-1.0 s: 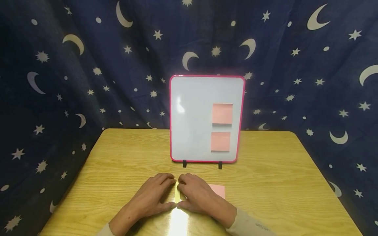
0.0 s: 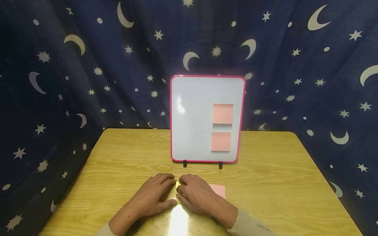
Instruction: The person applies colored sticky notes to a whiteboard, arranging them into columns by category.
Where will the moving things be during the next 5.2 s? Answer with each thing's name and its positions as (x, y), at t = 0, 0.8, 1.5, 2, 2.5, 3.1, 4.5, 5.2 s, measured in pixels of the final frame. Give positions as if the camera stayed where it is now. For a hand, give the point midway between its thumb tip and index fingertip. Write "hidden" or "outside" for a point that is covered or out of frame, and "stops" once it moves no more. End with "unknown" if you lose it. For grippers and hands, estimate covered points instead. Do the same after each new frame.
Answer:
narrow yellow sticky note: (178, 191) (178, 186) (178, 184) (178, 184) (177, 184) (178, 183) (178, 180) (178, 178)
left hand: (177, 193) (172, 197) (177, 207) (180, 206) (179, 206) (179, 207) stops
right hand: (180, 196) (180, 189) (179, 188) (180, 189) (179, 188) (180, 186) (181, 181) (181, 180)

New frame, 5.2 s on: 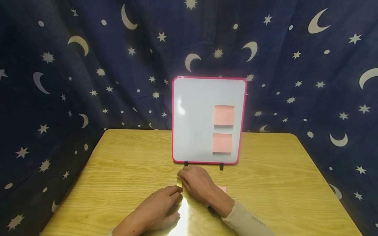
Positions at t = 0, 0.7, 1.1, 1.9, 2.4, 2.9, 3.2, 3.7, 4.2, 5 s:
narrow yellow sticky note: (180, 179) (180, 169) (183, 165) (187, 152) (189, 139) (191, 127) (190, 120) (189, 115) (190, 112) (190, 112)
right hand: (182, 180) (184, 171) (189, 169) (194, 154) (195, 140) (197, 127) (197, 122) (195, 117) (194, 114) (194, 113)

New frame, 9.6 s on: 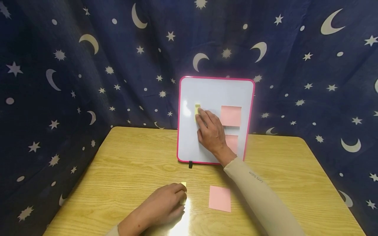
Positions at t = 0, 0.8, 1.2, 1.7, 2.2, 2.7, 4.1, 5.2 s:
left hand: (184, 206) (185, 174) (187, 161) (188, 140) (194, 126) (197, 120) (196, 116) (194, 120)

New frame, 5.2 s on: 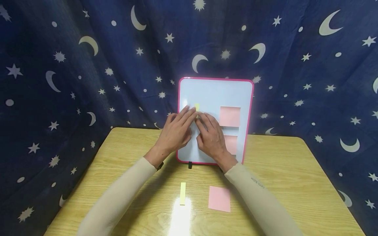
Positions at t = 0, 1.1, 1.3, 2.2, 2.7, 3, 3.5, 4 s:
left hand: (193, 121) (185, 141) (183, 147) (182, 166) (180, 174) (180, 182) (180, 192) (180, 195)
right hand: (199, 125) (198, 140) (198, 143) (194, 155) (192, 162) (190, 170) (186, 182) (183, 197)

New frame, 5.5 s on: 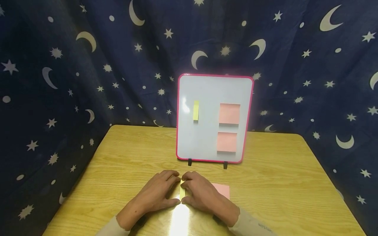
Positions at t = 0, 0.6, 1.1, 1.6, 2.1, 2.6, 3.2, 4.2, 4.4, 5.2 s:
left hand: (181, 192) (181, 192) (181, 192) (181, 191) (182, 191) (182, 190) (182, 190) (178, 195) (179, 199) (179, 201)

